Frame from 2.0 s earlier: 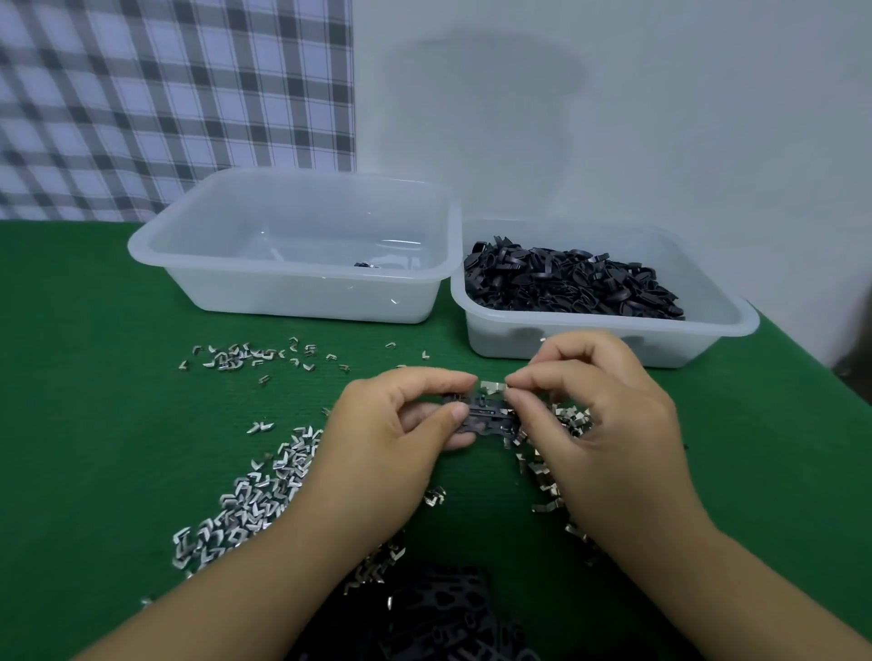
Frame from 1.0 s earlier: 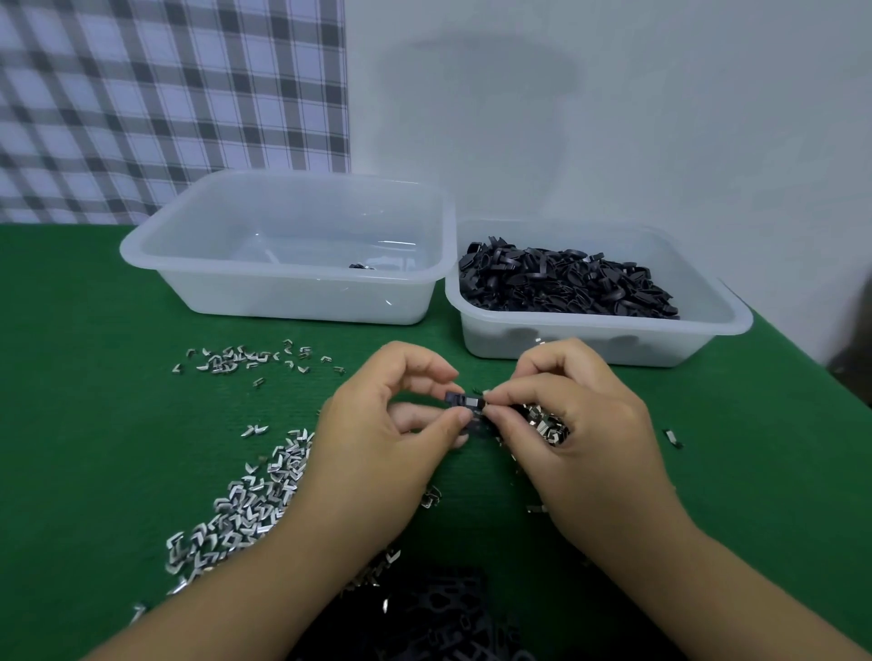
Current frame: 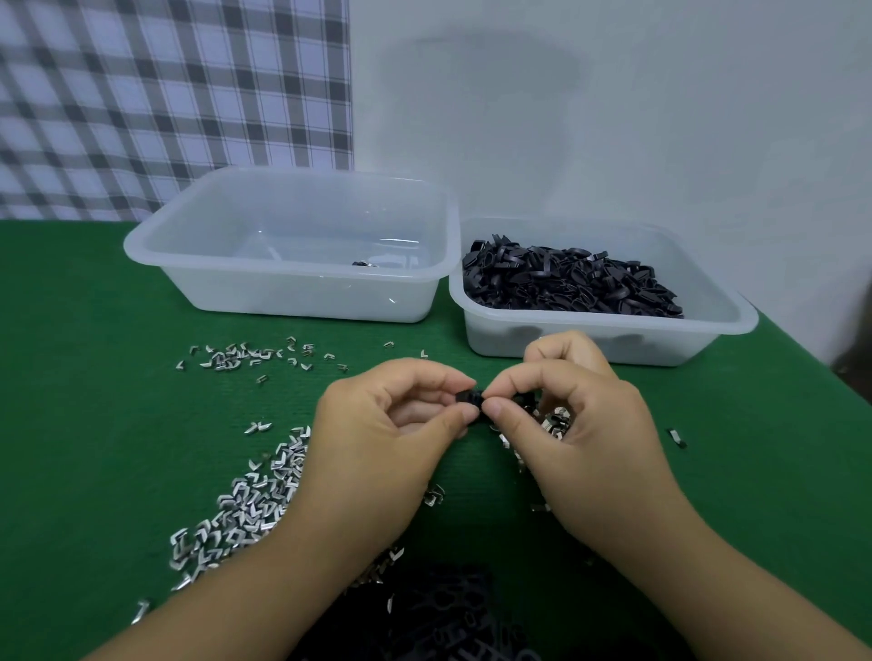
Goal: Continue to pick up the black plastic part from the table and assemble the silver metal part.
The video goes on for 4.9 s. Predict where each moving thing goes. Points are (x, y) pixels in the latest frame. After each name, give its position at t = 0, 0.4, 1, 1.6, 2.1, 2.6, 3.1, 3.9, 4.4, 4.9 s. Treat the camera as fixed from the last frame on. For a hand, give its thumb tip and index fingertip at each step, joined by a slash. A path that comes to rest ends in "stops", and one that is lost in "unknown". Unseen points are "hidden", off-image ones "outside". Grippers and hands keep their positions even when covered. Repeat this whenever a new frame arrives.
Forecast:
black slotted plastic plate: (482, 405) (458, 383) (465, 389) (454, 389) (479, 435) (482, 432) (475, 410) (479, 408) (463, 383) (417, 362)
flat silver metal clip: (459, 384) (451, 377) (459, 383) (449, 380) (456, 387) (463, 393) (470, 399) (476, 398) (460, 376) (410, 353)
flat silver metal clip: hidden hidden hidden hidden (487, 413) (482, 402) (490, 400) (491, 400) (461, 377) (432, 355)
left hand: (476, 415)/(479, 381) (438, 384)/(444, 369) (450, 391)/(452, 379) (434, 392)/(460, 371) (476, 415)/(492, 413) (465, 406)/(478, 410) (459, 405)/(477, 382) (465, 407)/(475, 385) (450, 388)/(452, 352) (401, 360)/(394, 338)
right hand: (480, 406)/(481, 407) (505, 422)/(500, 426) (494, 438)/(491, 437) (503, 444)/(502, 455) (487, 418)/(509, 414) (492, 403)/(490, 401) (509, 411)/(508, 404) (489, 410)/(495, 405) (476, 375)/(472, 383) (441, 448)/(420, 420)

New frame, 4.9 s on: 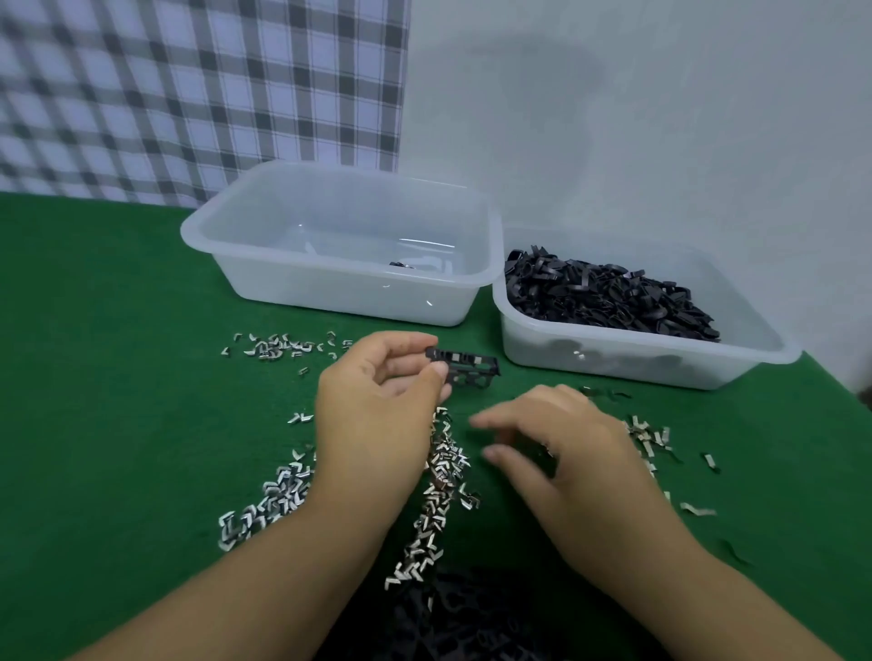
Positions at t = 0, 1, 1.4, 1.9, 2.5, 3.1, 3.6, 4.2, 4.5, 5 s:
black slotted plastic plate: (463, 367) (473, 373) (475, 375) (483, 377) (506, 387) (513, 397) (516, 398) (518, 406) (474, 371) (471, 369)
flat silver metal clip: (456, 357) (468, 365) (469, 365) (477, 367) hidden hidden hidden hidden hidden hidden
flat silver metal clip: (478, 361) (488, 368) (490, 370) (498, 370) hidden hidden hidden hidden hidden hidden
left hand: (446, 364)/(444, 342) (454, 369)/(454, 347) (457, 371)/(456, 347) (463, 373)/(462, 351) (494, 395)/(495, 380) (505, 405)/(516, 397) (503, 407)/(517, 393) (497, 413)/(502, 386) (454, 372)/(469, 344) (448, 369)/(465, 349)
right hand: (482, 453)/(465, 424) (451, 471)/(431, 460) (443, 475)/(450, 478) (495, 423)/(505, 418) (529, 385)/(523, 374) (521, 390)/(519, 392) (511, 398)/(515, 389) (504, 410)/(498, 399) (495, 425)/(491, 393) (455, 506)/(461, 504)

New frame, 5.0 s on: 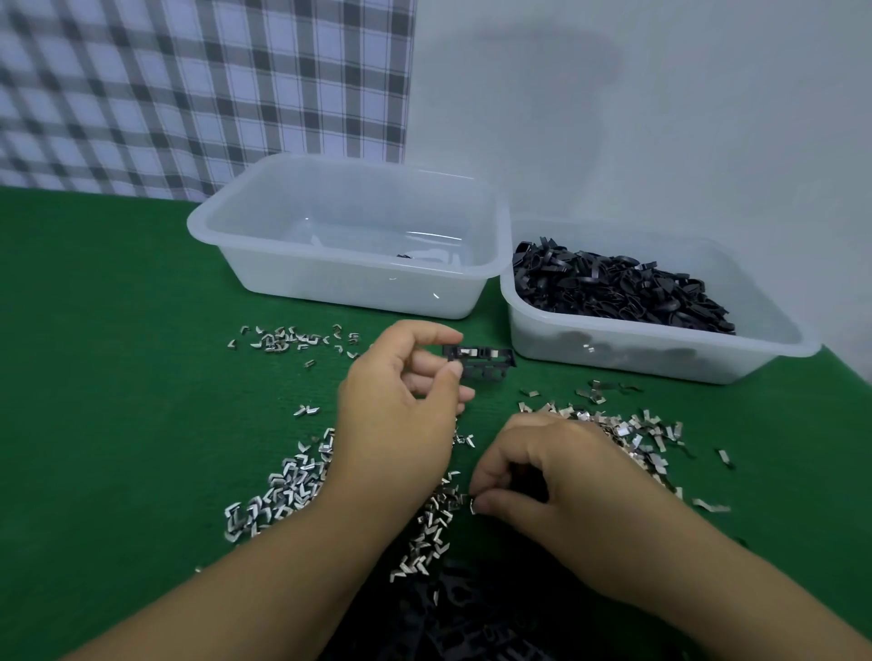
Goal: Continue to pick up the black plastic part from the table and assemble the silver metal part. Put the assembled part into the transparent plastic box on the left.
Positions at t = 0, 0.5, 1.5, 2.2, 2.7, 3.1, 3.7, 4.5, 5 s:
black slotted plastic plate: (478, 361) (501, 375) (518, 392) (531, 395) (537, 414) (532, 408) (523, 399) (530, 403) (531, 404)
small black plastic cap: hidden hidden hidden hidden hidden hidden (587, 389) (561, 401) (552, 401)
small bent metal clip: (473, 504) (532, 380) (528, 386) hidden hidden hidden hidden hidden hidden
left hand: (454, 361)/(472, 341) (479, 376)/(494, 350) (501, 396)/(521, 381) (516, 401)/(532, 392) (509, 403)/(517, 402) (504, 398)/(512, 401) (492, 384)/(502, 388) (501, 391)/(512, 389) (502, 392)/(530, 384)
right hand: (462, 499)/(467, 498) (535, 389)/(525, 366) (526, 396)/(530, 378) (525, 409)/(517, 390) (538, 275)/(526, 267) (534, 267)/(527, 274) (576, 403)/(576, 378) (560, 412)/(556, 394) (553, 412)/(546, 396)

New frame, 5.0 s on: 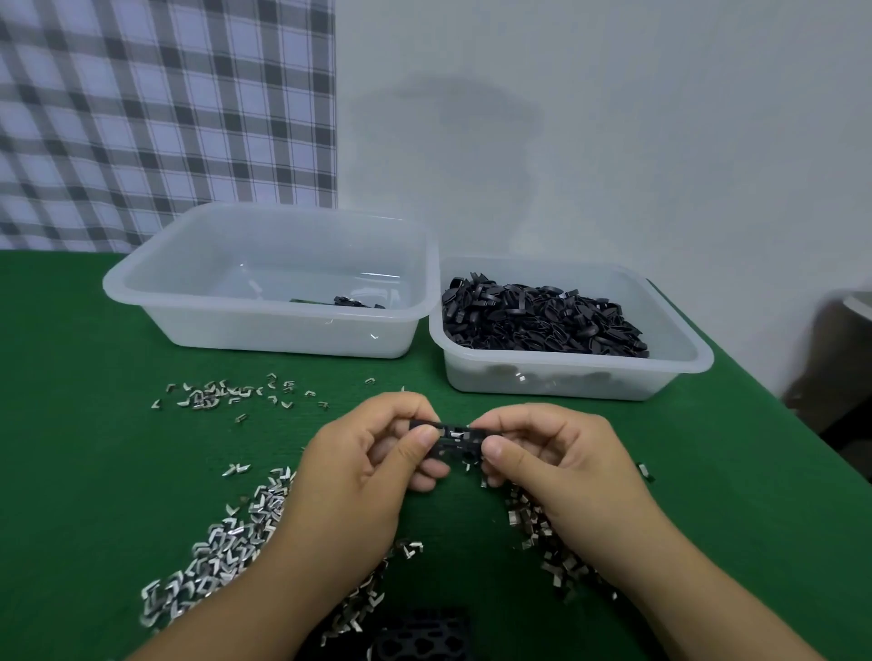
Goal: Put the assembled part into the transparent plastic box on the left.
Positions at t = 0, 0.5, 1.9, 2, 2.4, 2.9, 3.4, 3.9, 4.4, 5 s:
black slotted plastic plate: (452, 444) (458, 442) hidden hidden hidden (348, 304) stops
black slotted plastic plate: hidden hidden hidden hidden (460, 508) (440, 428) (433, 432) (443, 439) (450, 481) (441, 474)
flat silver metal clip: hidden hidden hidden hidden hidden hidden hidden hidden (466, 454) (446, 444)
left hand: (430, 432)/(452, 424) (440, 434)/(451, 427) (418, 408)/(436, 470) (425, 412)/(443, 474) (470, 447)/(482, 479) (431, 404)/(419, 412) (421, 407)/(427, 396) (426, 423)/(431, 408) (462, 457)/(468, 460) (438, 442)/(446, 458)
right hand: (478, 448)/(469, 434) (485, 442)/(471, 436) (431, 653)/(406, 610) (431, 660)/(412, 616) (470, 493)/(473, 505) (454, 461)/(468, 433) (504, 447)/(497, 448) (481, 474)/(472, 474) (469, 461)/(469, 463) (472, 451)/(476, 429)

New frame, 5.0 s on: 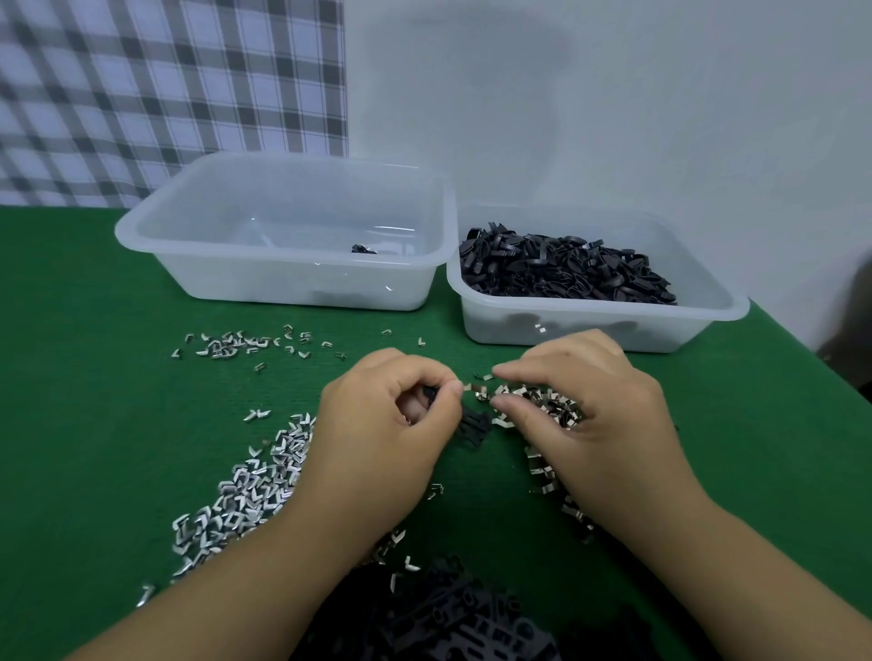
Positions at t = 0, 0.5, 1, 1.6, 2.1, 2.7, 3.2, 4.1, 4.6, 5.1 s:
black slotted plastic plate: (461, 418) (470, 380) (477, 388) (481, 394) (483, 395) (482, 395) (490, 397) (460, 370) (459, 379) (458, 382)
flat silver metal clip: (466, 388) (490, 378) (481, 387) (481, 385) (483, 384) (482, 385) (483, 390) (454, 363) (454, 371) (453, 372)
left hand: (457, 387)/(466, 402) (453, 393)/(475, 350) (464, 399)/(473, 392) (469, 402)/(482, 400) (471, 401)/(486, 403) (473, 402)/(483, 400) (474, 407)/(490, 405) (443, 376)/(468, 347) (441, 383)/(471, 362) (438, 387)/(467, 366)
right hand: (492, 397)/(496, 374) (509, 380)/(508, 378) (505, 383)/(502, 386) (502, 383)/(501, 387) (504, 379)/(504, 381) (502, 383)/(502, 383) (490, 395)/(490, 385) (521, 383)/(520, 390) (505, 419)/(498, 421) (479, 414)/(476, 419)

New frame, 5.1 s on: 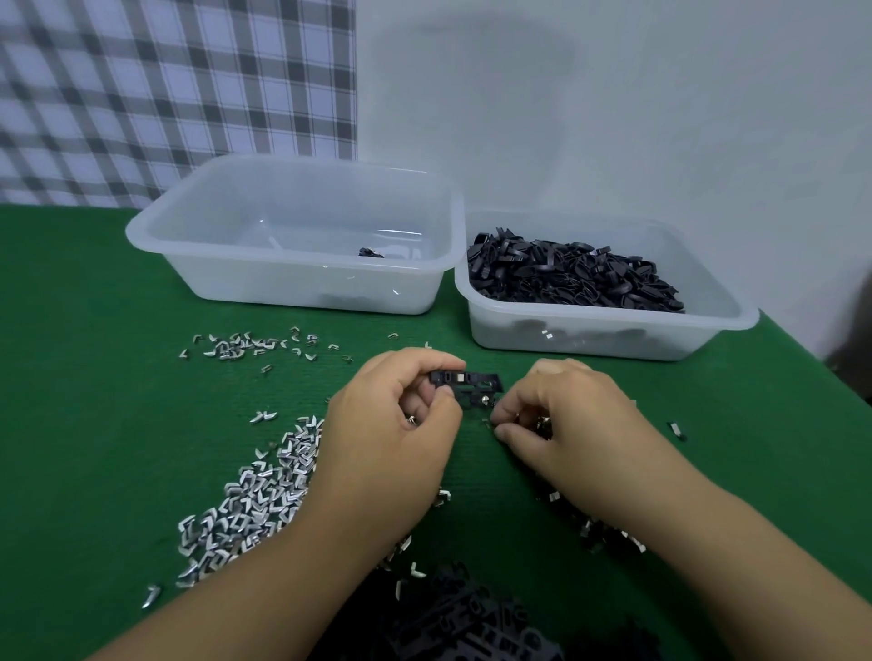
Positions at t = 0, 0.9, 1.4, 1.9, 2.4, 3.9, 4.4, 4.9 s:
black slotted plastic plate: (466, 387) (465, 393) (471, 426) (470, 380) (476, 388) (441, 355) (460, 368) (480, 385)
flat silver metal clip: (461, 377) hidden hidden (464, 370) (472, 378) (434, 347) (455, 359) hidden
flat silver metal clip: hidden (516, 356) (481, 391) (499, 373) (493, 379) (456, 346) (475, 360) hidden
small bent metal clip: hidden hidden hidden hidden hidden (484, 397) (493, 379) (488, 384)
left hand: (445, 392)/(475, 372) (449, 390)/(484, 378) (475, 383)/(480, 407) (452, 380)/(469, 356) (458, 386)/(481, 369) (422, 358)/(427, 343) (440, 366)/(440, 348) (466, 389)/(469, 387)
right hand: (486, 420)/(483, 425) (511, 374)/(509, 364) (480, 401)/(483, 389) (514, 374)/(512, 368) (516, 378)/(513, 379) (482, 418)/(471, 409) (499, 388)/(493, 383) (498, 378)/(495, 375)

